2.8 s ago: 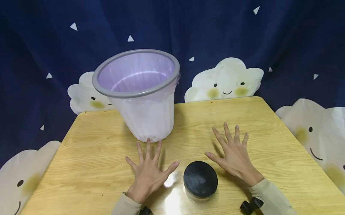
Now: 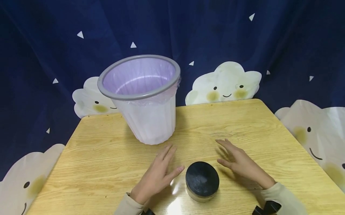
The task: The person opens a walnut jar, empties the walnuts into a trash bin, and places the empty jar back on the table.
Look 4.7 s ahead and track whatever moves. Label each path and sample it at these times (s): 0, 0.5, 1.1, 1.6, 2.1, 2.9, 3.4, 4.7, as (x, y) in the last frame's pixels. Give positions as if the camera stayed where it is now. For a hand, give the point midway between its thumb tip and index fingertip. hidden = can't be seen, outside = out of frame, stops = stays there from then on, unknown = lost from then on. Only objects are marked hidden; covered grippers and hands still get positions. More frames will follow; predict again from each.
walnut jar with black lid and red label: (202, 182) (202, 182) (202, 182) (204, 183) (204, 181) (201, 166) (202, 167) (200, 173)
left hand: (181, 156) (194, 165) (203, 181) (209, 183) (210, 181) (206, 163) (206, 166) (200, 174)
right hand: (217, 149) (217, 169) (209, 180) (204, 183) (204, 181) (201, 169) (202, 166) (202, 174)

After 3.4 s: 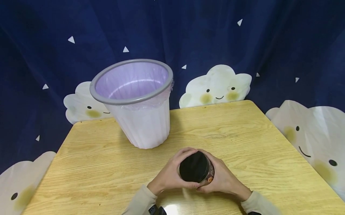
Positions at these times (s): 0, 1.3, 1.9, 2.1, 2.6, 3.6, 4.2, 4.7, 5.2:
walnut jar with black lid and red label: (197, 168) (195, 175) (195, 173) (194, 174) (191, 174) stops
left hand: (200, 167) (195, 175) (196, 173) (193, 175) (191, 174) stops
right hand: (197, 168) (197, 175) (197, 174) (196, 173) (193, 173) stops

